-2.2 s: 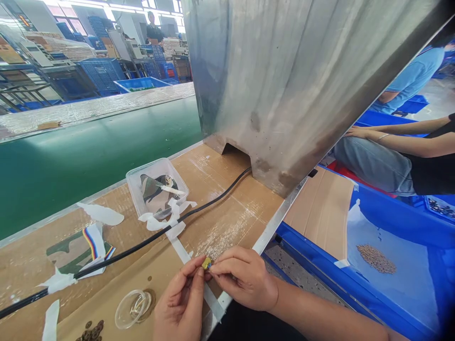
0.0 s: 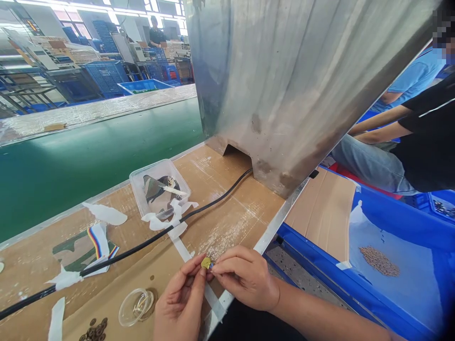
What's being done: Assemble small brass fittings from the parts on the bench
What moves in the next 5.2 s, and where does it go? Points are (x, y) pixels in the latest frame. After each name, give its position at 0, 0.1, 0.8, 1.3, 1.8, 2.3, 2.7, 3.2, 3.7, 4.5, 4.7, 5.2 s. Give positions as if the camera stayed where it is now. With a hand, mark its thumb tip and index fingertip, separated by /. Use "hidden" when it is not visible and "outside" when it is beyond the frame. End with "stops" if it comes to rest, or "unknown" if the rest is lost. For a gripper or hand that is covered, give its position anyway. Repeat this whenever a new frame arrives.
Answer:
small yellow disc: (205, 262) (206, 262) (203, 264) (198, 264) (198, 265) (202, 266) (201, 280) stops
tiny blue-grey part: (210, 265) (212, 265) (211, 265) (211, 265) (212, 265) (213, 261) (207, 273) stops
left hand: (207, 270)/(202, 255) (208, 270)/(204, 254) (203, 268)/(200, 254) (202, 268)/(199, 254) (199, 266)/(199, 259) (205, 273)/(203, 257) (208, 289)/(201, 272) (209, 289)/(205, 276) (210, 290)/(205, 275) (209, 291)/(205, 277) (210, 290)/(205, 276) (208, 290)/(202, 274)
right hand: (219, 273)/(214, 274) (218, 274)/(214, 274) (219, 273)/(213, 274) (216, 268)/(215, 268) (216, 268)/(215, 267) (218, 265)/(216, 262) (211, 275)/(210, 271) (207, 277)/(207, 270) (208, 278)/(208, 271) (208, 278)/(209, 274) (208, 279)/(209, 277) (209, 282)/(209, 282)

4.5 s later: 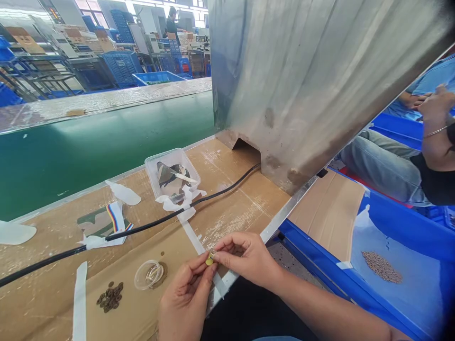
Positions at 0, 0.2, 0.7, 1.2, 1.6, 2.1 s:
right hand: (213, 257)/(214, 254) (214, 258)/(214, 257) (214, 260)/(215, 260) (217, 263)/(215, 263) (214, 267)/(211, 268) (213, 271)/(209, 273)

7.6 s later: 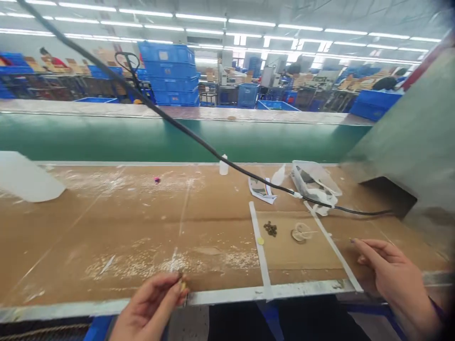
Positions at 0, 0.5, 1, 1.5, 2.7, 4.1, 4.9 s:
yellow disc with dark figure attached: (183, 283) (251, 232) (252, 232) (255, 232) (252, 233) (245, 233) (248, 227)
left hand: (193, 276)/(188, 268) (250, 235)/(242, 223) (251, 236)/(243, 223) (253, 237)/(244, 225) (248, 238)/(240, 226) (244, 236)/(235, 226) (261, 247)/(256, 242)

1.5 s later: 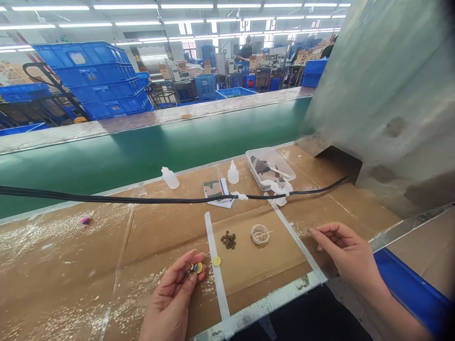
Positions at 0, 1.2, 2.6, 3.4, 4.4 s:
yellow disc with dark figure attached: (196, 268) (200, 265) (196, 263) (194, 258) (194, 258)
left hand: (197, 273)/(193, 254) (199, 270)/(192, 254) (198, 265)/(190, 253) (216, 276)/(214, 268) (233, 275)/(235, 268)

